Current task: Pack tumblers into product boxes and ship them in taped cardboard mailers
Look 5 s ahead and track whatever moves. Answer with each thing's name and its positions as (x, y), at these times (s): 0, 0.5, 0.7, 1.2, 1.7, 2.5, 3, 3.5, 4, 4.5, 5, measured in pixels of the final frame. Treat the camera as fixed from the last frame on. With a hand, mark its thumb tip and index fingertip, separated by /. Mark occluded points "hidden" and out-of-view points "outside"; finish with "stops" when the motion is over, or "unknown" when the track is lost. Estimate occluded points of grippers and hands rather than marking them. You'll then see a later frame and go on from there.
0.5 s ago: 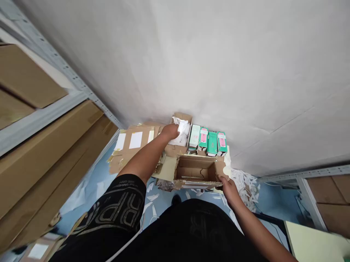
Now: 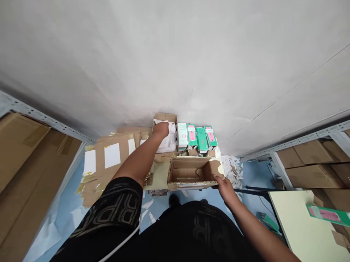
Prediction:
brown cardboard mailer box: (192, 172) (193, 169) (195, 171) (222, 180) (301, 222) (339, 234) (337, 231) (337, 231) (337, 231) (337, 231) (328, 227)
green and white tumbler box: (329, 215) (329, 215) (329, 215) (329, 215) (329, 215) (329, 215) (328, 206) (343, 202) (330, 231) (307, 223) (301, 223)
white packing paper piece: hidden (185, 163) (193, 170) (218, 180) (281, 212) (319, 226) (316, 223) (316, 223) hidden hidden hidden
left hand: (168, 130)/(168, 128) (183, 165)/(185, 163) (186, 171)/(191, 160) (208, 168)/(204, 157) (293, 208)/(284, 197) (335, 213)/(328, 210) outside outside outside/(349, 217) (321, 211)/(315, 209) (308, 206)/(303, 202)
right hand: (214, 175)/(211, 177) (212, 170)/(208, 171) (213, 173)/(210, 175) (247, 195)/(240, 196) (323, 251)/(309, 242) outside/(344, 257) outside outside outside outside (349, 252)/outside

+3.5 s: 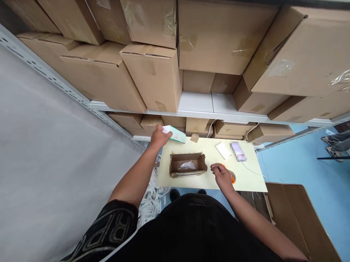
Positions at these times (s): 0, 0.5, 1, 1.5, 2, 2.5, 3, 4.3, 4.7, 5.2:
brown cardboard mailer box: (188, 164) (188, 164) (188, 164) (187, 167) (189, 169) (189, 184) outside outside outside outside
green and white tumbler box: (174, 134) (190, 163) (189, 166) (189, 167) (188, 167) (188, 182) (152, 254) outside outside outside
left hand: (171, 134)/(164, 130) (176, 164)/(174, 164) (173, 171)/(174, 171) (171, 174)/(171, 170) (179, 179)/(178, 175) (176, 200)/(173, 195) outside outside unknown
right hand: (213, 166)/(210, 167) (204, 160)/(206, 166) (200, 163)/(203, 163) (200, 167)/(207, 168) (203, 169)/(203, 165) (206, 175)/(204, 169) (159, 254)/(159, 238) outside outside outside

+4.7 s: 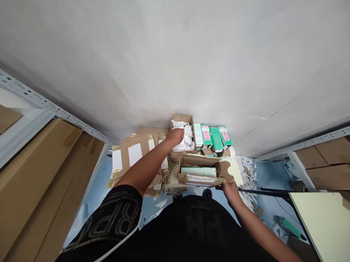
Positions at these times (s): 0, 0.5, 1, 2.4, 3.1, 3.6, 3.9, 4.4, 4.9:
brown cardboard mailer box: (201, 171) (197, 170) (215, 180) outside outside outside outside outside outside
green and white tumbler box: (199, 172) (196, 169) (214, 180) outside outside stops
left hand: (182, 137)/(183, 136) (182, 137)/(183, 135) (203, 174)/(201, 175) outside outside outside outside outside outside

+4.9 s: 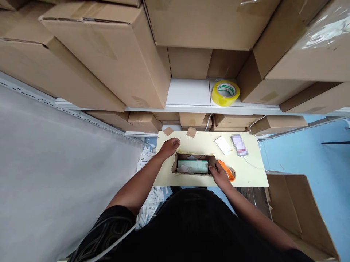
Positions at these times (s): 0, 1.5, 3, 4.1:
orange and blue tape dispenser: (227, 171) (227, 171) (224, 170) (193, 165)
left hand: (179, 143)/(180, 143) (182, 164)/(182, 163) (184, 171)/(188, 166) (181, 165)/(182, 166)
right hand: (210, 166)/(210, 163) (205, 176)/(205, 166) (221, 179)/(224, 175) (194, 165)/(204, 168)

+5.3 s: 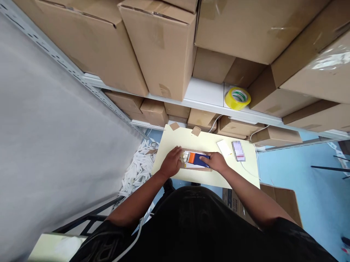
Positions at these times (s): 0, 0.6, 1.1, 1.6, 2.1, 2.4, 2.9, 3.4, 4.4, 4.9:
brown cardboard mailer box: (195, 161) (196, 159) (196, 159) (195, 159) (195, 159) (195, 158) (198, 150) (198, 150) (193, 147) (188, 147)
orange and blue tape dispenser: (198, 159) (213, 160) (226, 164) (220, 168) (227, 164) (226, 164) (227, 164) (225, 164) (223, 188) (209, 181)
left hand: (181, 160)/(182, 150) (187, 167)/(186, 152) (188, 167)/(186, 152) (186, 164)/(186, 151) (181, 153)/(178, 147) (183, 155)/(183, 152) (181, 161)/(181, 151) (194, 160)/(195, 160) (219, 154)/(216, 154) (212, 153)/(212, 151)
right hand: (200, 157)/(203, 158) (214, 158)/(220, 164) (224, 161)/(232, 166) (224, 168)/(224, 172) (217, 166)/(218, 161) (208, 159)/(207, 160) (213, 165)/(216, 157) (224, 170)/(224, 171) (226, 183)/(222, 192) (213, 177)/(206, 180)

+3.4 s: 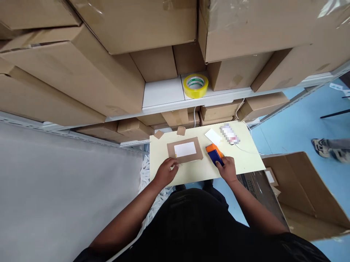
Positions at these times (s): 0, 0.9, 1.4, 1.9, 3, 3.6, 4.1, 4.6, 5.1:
brown cardboard mailer box: (185, 151) (182, 149) (180, 149) (181, 154) (181, 157) (178, 157) (181, 154) stops
orange and blue tape dispenser: (215, 155) (219, 181) (207, 177) (200, 175) (199, 183) (202, 156) (198, 171) (200, 155) (205, 166)
left hand: (178, 164)/(180, 164) (206, 146)/(204, 147) (203, 148)/(202, 145) (181, 158)/(182, 148) (188, 174)/(181, 156) (181, 168)/(178, 153) (187, 170)/(180, 154) (187, 169)/(183, 153) (192, 167)/(183, 151)
right hand: (217, 161)/(218, 161) (223, 173)/(221, 184) (211, 171)/(206, 176) (204, 169)/(197, 173) (203, 176)/(197, 181) (204, 149)/(203, 155) (203, 165)/(196, 168) (204, 150)/(201, 156) unknown

